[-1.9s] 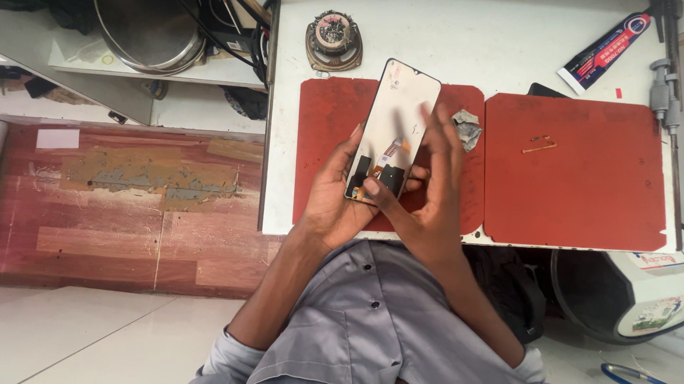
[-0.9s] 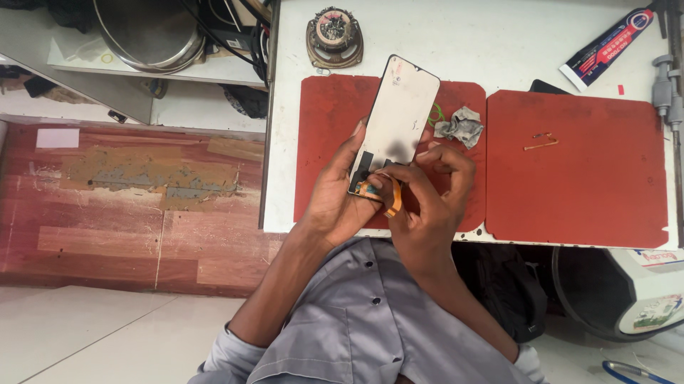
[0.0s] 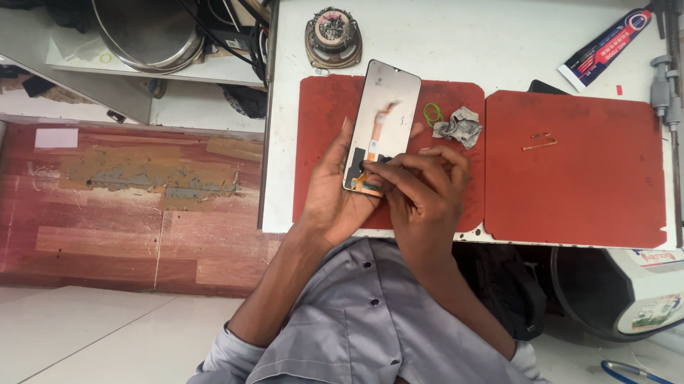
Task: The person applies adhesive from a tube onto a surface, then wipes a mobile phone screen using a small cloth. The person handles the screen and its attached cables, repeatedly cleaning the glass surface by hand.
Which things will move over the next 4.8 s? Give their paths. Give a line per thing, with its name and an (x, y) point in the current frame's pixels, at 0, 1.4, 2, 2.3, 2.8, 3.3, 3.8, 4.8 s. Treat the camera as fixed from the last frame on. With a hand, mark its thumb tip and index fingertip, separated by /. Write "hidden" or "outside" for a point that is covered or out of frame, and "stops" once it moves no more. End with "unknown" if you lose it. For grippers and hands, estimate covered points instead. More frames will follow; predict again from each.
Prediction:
phone screen with orange flex cable: (382, 129) (394, 128) (405, 129) (395, 128) (405, 129) (394, 129) (395, 126) (406, 136)
left hand: (340, 122)/(393, 117) (348, 127)/(409, 129) (358, 129)/(415, 135) (349, 127)/(412, 136) (355, 130)/(411, 133) (350, 123)/(410, 125) (349, 124)/(408, 132) (359, 134)/(392, 120)
right hand: (376, 180)/(372, 165) (363, 199)/(440, 122) (365, 192)/(459, 110) (369, 195)/(452, 99) (368, 185)/(450, 102) (375, 187)/(443, 105) (375, 188)/(434, 105) (394, 142)/(437, 89)

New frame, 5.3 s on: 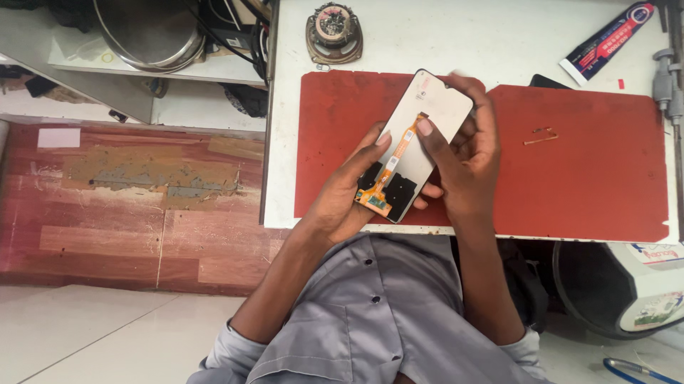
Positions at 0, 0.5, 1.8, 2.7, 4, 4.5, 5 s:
phone screen with orange flex cable: (414, 146) (421, 146) (403, 129) (407, 130) (418, 136) (463, 189) (463, 197)
left hand: (380, 136)/(409, 120) (399, 154)/(412, 125) (381, 139)/(395, 113) (386, 140)/(401, 120) (398, 153)/(389, 117) (400, 136)/(408, 118) (407, 142)/(409, 130)
right hand: (422, 124)/(467, 73) (489, 117)/(475, 84) (464, 116)/(451, 129) (449, 125)/(436, 131) (418, 147)/(438, 116) (463, 200)/(488, 153) (463, 208)/(487, 160)

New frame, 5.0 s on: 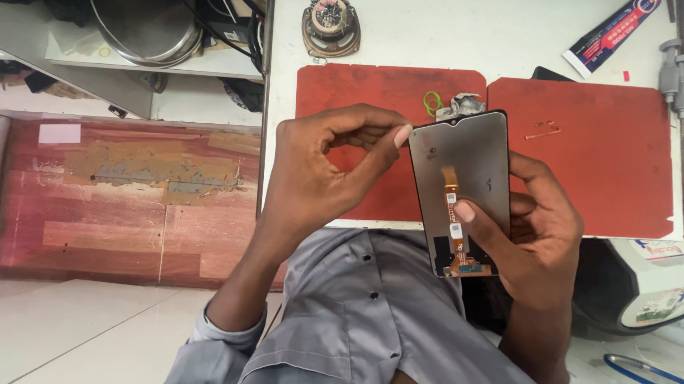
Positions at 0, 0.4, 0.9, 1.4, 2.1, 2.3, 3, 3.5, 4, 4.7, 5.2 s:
phone screen with orange flex cable: (463, 194) (463, 199) (483, 204) (470, 199) (457, 205) (457, 205) (459, 203) (453, 207) (447, 208) (444, 202) (447, 194)
left hand: (402, 137)/(405, 124) (398, 150)/(398, 135) (395, 143)/(400, 126) (403, 136)/(403, 120) (392, 151)/(394, 137) (394, 156)/(393, 137) (390, 134)/(393, 121) (391, 147)/(394, 138) (394, 141)/(406, 141) (393, 150)/(403, 130) (398, 148)/(401, 143)
right hand: (463, 205)/(490, 154) (464, 214)/(492, 164) (480, 218)/(510, 168) (471, 211)/(498, 159) (456, 217)/(482, 168) (457, 218)/(485, 167) (460, 217)/(486, 166) (453, 219)/(478, 173) (450, 217)/(470, 166) (447, 207)/(464, 163) (443, 203)/(470, 159)

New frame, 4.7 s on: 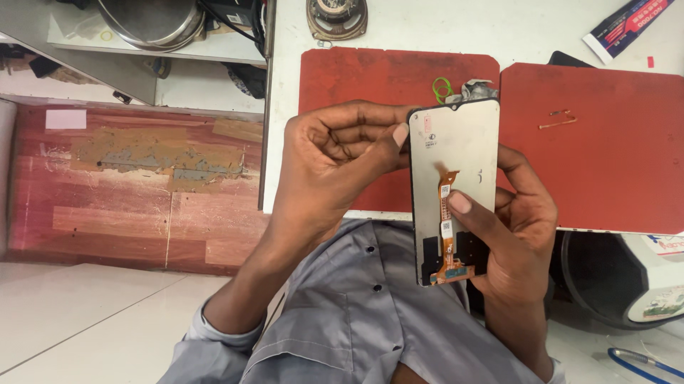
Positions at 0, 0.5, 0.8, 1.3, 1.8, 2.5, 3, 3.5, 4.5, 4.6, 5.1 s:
phone screen with orange flex cable: (452, 192) (456, 184) (450, 185) (441, 181) (444, 180) (445, 180) (560, 130) (538, 116) (472, 91) (465, 92) (462, 95)
small crumpled grey cloth: (476, 92) (476, 92) (476, 92) (476, 92) (476, 92) (476, 92) (476, 92) (502, 90) (387, 111) (386, 105) (397, 128)
left hand: (399, 137)/(410, 116) (405, 135)/(408, 129) (399, 141)/(394, 138) (393, 145)/(390, 140) (398, 135)/(404, 129) (397, 130)/(404, 131) (359, 124)/(371, 138) (467, 117)/(486, 78) (365, 109)/(383, 88) (360, 106)/(377, 82) (373, 116)/(386, 119)
right hand: (455, 198)/(474, 151) (451, 193)/(480, 147) (446, 194)/(477, 151) (438, 189)/(467, 147) (447, 184)/(466, 142) (447, 184)/(468, 145) (551, 139)/(579, 113) (549, 110)/(574, 81) (478, 97)/(499, 54) (471, 97)/(493, 54) (463, 99)/(496, 53)

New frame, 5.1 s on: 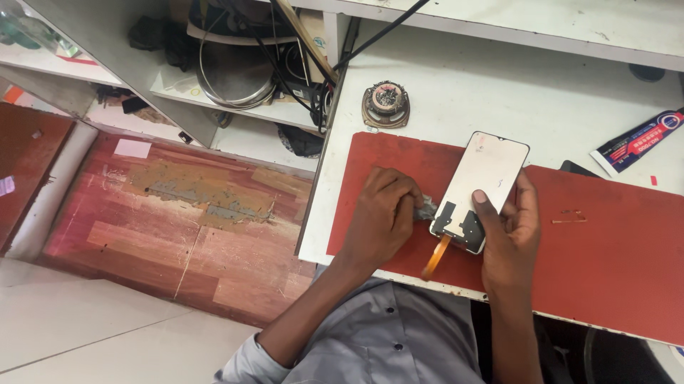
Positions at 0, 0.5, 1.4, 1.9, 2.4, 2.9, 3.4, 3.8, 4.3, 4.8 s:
small crumpled grey cloth: (424, 208) (416, 197) stops
left hand: (406, 196)/(416, 199) (356, 135)/(364, 128) (367, 128)/(377, 121) (373, 129)/(381, 126) (373, 128)/(378, 126) (359, 130)/(362, 126) (330, 132)/(347, 120) (336, 132)/(344, 121) (365, 135)/(371, 125) (385, 140)/(384, 127)

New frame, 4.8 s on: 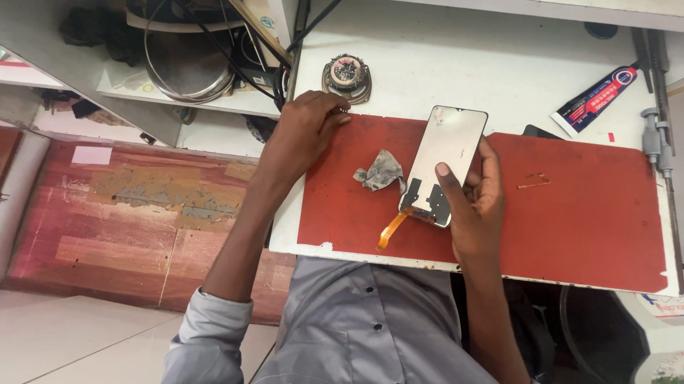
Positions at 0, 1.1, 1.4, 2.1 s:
phone screen with orange flex cable: (444, 165) (442, 168) (448, 165) (497, 61)
left hand: (345, 116)/(343, 102) (343, 118)/(341, 112) (343, 124)/(339, 113) (343, 133)/(340, 104)
right hand: (440, 168)/(468, 135) (441, 173)/(469, 137) (451, 169)/(474, 138) (513, 114)/(534, 53)

